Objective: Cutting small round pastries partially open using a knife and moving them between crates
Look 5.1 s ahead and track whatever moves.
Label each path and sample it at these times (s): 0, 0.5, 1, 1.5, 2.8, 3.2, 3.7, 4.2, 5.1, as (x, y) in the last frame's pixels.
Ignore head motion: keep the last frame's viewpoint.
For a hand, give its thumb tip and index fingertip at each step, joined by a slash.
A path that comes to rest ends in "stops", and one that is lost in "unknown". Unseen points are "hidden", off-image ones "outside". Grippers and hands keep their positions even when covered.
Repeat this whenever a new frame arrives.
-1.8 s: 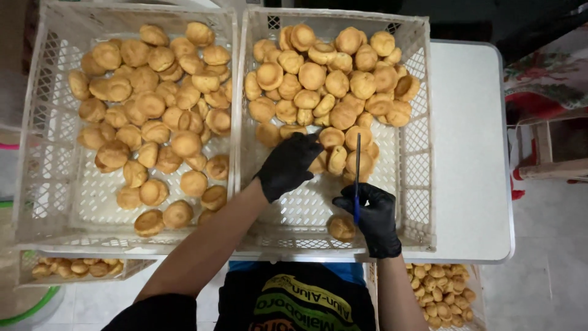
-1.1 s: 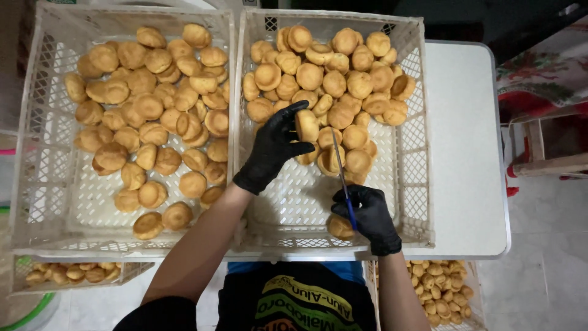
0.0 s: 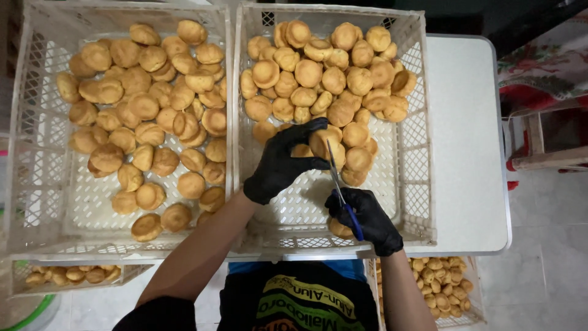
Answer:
blue-handled scissors: (339, 191) (339, 190) (347, 177) (351, 176) (335, 186) stops
round golden pastry: (324, 144) (327, 152) (231, 183) (147, 210) stops
round golden pastry: (288, 131) (288, 131) (288, 131) (295, 132) (300, 110) (329, 138) (333, 152) (267, 165) (165, 186)
round golden pastry: (265, 131) (265, 131) (265, 131) (265, 131) (265, 131) (265, 131) (265, 131) (265, 131) (311, 126)
left hand: (334, 166)/(322, 124) (338, 174)/(327, 115) (230, 157)/(213, 114) (292, 141)/(293, 133) (311, 134)/(291, 92) (332, 161)/(323, 116) (335, 173)/(333, 117) (231, 162)/(229, 124) (321, 146)/(308, 107)
right hand: (324, 216)/(330, 211) (325, 215)/(336, 210) (331, 195)/(339, 188) (334, 198)/(348, 197) (325, 213)/(332, 213) (330, 212)/(333, 208) (329, 217)/(338, 214) (321, 212)/(330, 196) (326, 212)/(337, 205)

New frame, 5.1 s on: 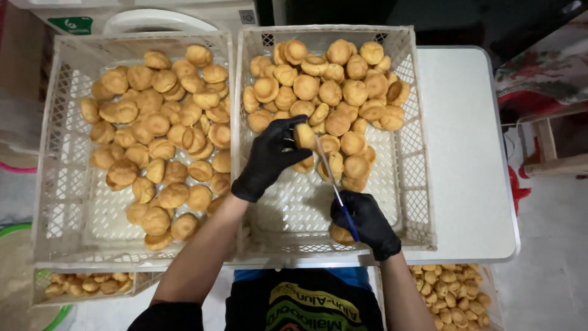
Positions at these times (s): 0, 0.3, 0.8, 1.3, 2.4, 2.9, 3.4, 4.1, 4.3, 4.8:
round golden pastry: (305, 136) (294, 129) (299, 136) (323, 158) (192, 176) stops
round golden pastry: (303, 163) (303, 163) (303, 163) (303, 163) (303, 163) (307, 164) (307, 132) (326, 149) (329, 157) (328, 163)
left hand: (315, 155)/(303, 119) (303, 146)/(284, 111) (307, 151)/(290, 118) (327, 176)/(317, 137) (285, 180)/(289, 150) (310, 175)/(311, 153) (314, 149)/(297, 106) (332, 170)/(323, 136) (336, 178)/(326, 135) (332, 181)/(321, 122)

